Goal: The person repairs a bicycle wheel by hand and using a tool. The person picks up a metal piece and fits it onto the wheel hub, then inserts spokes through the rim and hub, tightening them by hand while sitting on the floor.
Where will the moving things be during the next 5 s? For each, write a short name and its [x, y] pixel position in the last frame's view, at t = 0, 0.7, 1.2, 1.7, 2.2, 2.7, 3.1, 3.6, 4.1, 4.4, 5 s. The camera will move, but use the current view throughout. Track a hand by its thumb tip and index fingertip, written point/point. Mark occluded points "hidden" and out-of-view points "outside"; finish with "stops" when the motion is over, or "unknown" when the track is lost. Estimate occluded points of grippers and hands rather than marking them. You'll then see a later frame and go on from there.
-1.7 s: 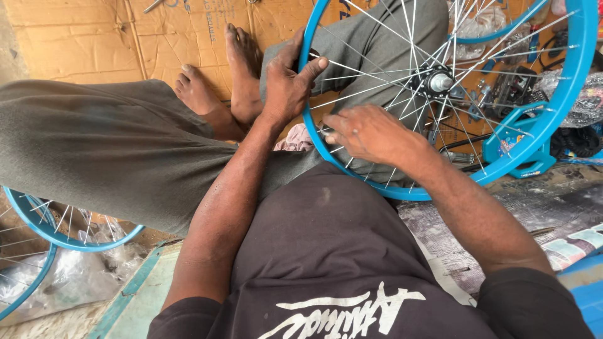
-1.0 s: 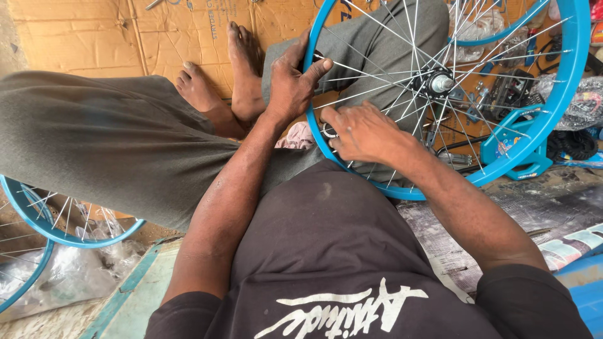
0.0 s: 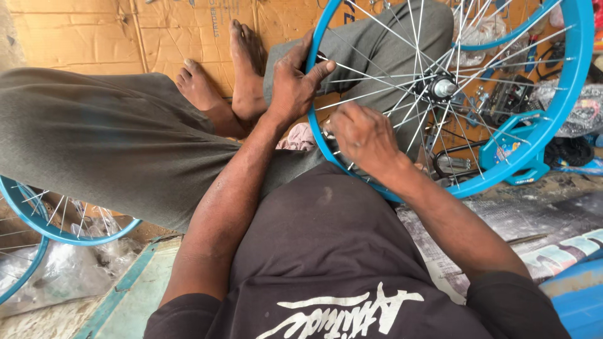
round metal spoke wrench: [330, 129] [331, 127] [336, 131] [335, 131] [334, 130] [335, 132] [336, 134] [336, 132] [336, 132] [334, 132] [341, 136]
left hand: [333, 64]/[314, 30] [334, 65]/[316, 28] [320, 51]/[318, 35] [323, 50]/[319, 29] [322, 49]/[319, 29] [326, 51]/[322, 31] [327, 53]/[322, 31] [328, 53]/[322, 31] [329, 54]/[322, 33] [328, 54]/[322, 33] [334, 56]/[324, 33]
right hand: [331, 127]/[336, 122] [331, 135]/[333, 128] [331, 130]/[338, 121] [344, 145]/[330, 114] [337, 141]/[332, 116] [329, 123]/[341, 125] [334, 128]/[336, 121] [337, 137]/[336, 120] [336, 134]/[336, 122] [339, 135]/[333, 121] [344, 146]/[340, 125]

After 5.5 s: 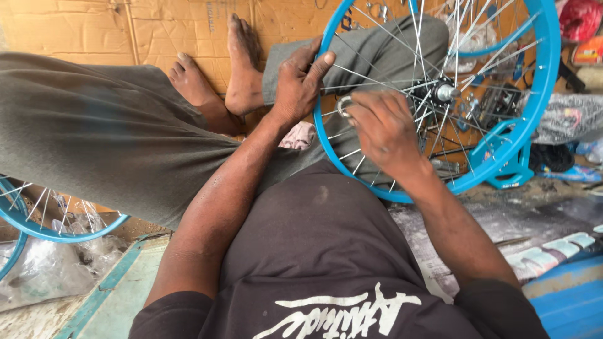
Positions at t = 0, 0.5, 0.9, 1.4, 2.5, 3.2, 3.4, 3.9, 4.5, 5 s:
round metal spoke wrench: [345, 106] [337, 113] [333, 115] [345, 92] [341, 141] [337, 140] [340, 140] [340, 139] [360, 93] [337, 148]
right hand: [352, 118]/[350, 110] [335, 128]/[335, 117] [345, 122]/[344, 111] [347, 95]/[349, 88] [347, 147]/[350, 138] [347, 147]/[343, 130] [350, 148]/[349, 135] [349, 140]/[346, 129] [363, 105]/[362, 96] [344, 149]/[338, 140]

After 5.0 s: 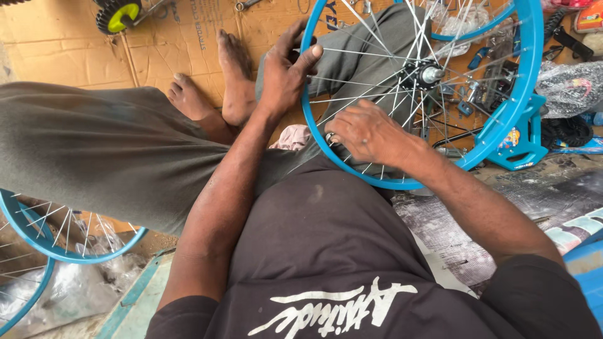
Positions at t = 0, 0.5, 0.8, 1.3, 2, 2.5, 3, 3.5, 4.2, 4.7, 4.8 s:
round metal spoke wrench: [332, 138] [334, 138] [336, 140] [336, 139] [333, 140] [334, 140] [328, 138] [323, 115] [324, 118] [326, 95] [325, 96]
left hand: [321, 50]/[307, 24] [324, 58]/[308, 23] [322, 56]/[307, 20] [325, 58]/[309, 21] [325, 59]/[308, 23] [325, 59]/[310, 22] [319, 58]/[304, 25] [317, 59]/[305, 34] [318, 58]/[307, 36] stops
right hand: [339, 139]/[331, 131] [348, 139]/[339, 132] [349, 146]/[342, 136] [349, 142]/[339, 132] [342, 147]/[341, 134] [345, 136]/[339, 130] [338, 133]/[335, 128] [334, 123]/[330, 108] [333, 121]/[331, 115] [340, 101]/[333, 93] [336, 98]/[332, 93]

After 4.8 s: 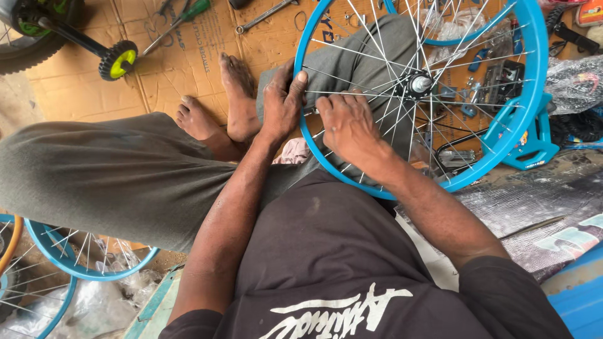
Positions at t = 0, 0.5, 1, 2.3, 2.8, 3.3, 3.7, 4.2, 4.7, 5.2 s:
round metal spoke wrench: [318, 111] [309, 121] [310, 121] hidden [312, 124] [313, 125] [317, 122] [315, 120] [313, 125] [313, 130]
left hand: [305, 74]/[299, 59] [304, 75]/[294, 56] [304, 76]/[292, 57] [292, 73]/[295, 61] [296, 74]/[298, 60] [302, 75]/[296, 58] [303, 75]/[297, 59] [305, 75]/[297, 59] [307, 78]/[297, 60] [304, 80]/[294, 61]
right hand: [328, 112]/[324, 108] [318, 131]/[313, 117] [318, 137]/[318, 123] [311, 126]/[316, 120] [314, 138]/[321, 130] [320, 135]/[322, 119] [316, 132]/[323, 128] [331, 126]/[315, 116] [330, 124]/[312, 114] [316, 127]/[319, 120]

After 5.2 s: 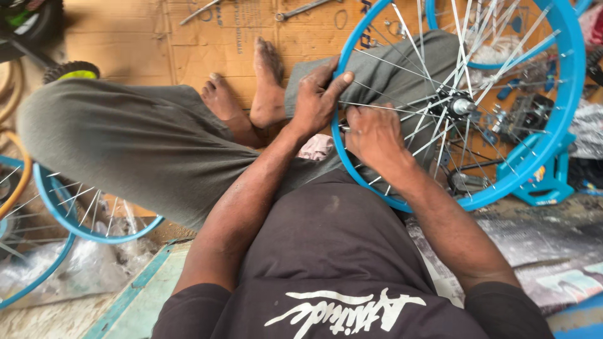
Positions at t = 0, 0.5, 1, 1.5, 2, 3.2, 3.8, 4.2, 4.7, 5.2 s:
blue spoked bicycle wheel: [460, 106] [456, 108] [457, 104] [456, 101] [447, 96] [451, 105] [452, 102] [453, 100] [454, 103] [456, 105]
round metal spoke wrench: [345, 128] [347, 122] [363, 137] [339, 136] hidden [339, 141] [349, 133] stops
left hand: [349, 76]/[341, 55] [351, 79]/[343, 59] [345, 71]/[339, 46] [344, 64]/[332, 32] [339, 61]/[326, 34] [343, 63]/[332, 37] [342, 62]/[332, 37] [343, 62]/[329, 33] [348, 74]/[333, 44] [352, 74]/[336, 43]
right hand: [349, 126]/[353, 119] [350, 133]/[354, 123] [366, 144]/[369, 136] [341, 135]/[340, 126] [345, 136]/[349, 134] [349, 137]/[346, 132] [351, 146]/[354, 138] [347, 136]/[345, 127] [351, 137]/[354, 126] [349, 130]/[350, 117]

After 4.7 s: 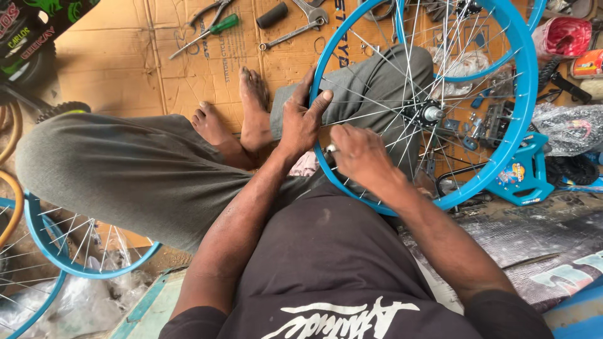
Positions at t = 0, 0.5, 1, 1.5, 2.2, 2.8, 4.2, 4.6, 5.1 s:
round metal spoke wrench: [332, 149] [332, 144] [345, 153] [340, 158] [345, 158] [343, 159] [341, 159] [333, 139] [331, 124]
right hand: [337, 150]/[340, 139] [335, 143]/[335, 131] [354, 161]/[348, 153] [346, 156]/[341, 149] [348, 172]/[345, 150] [351, 160]/[348, 150] [344, 172]/[344, 161] [337, 146]/[339, 127] [340, 126]/[336, 118]

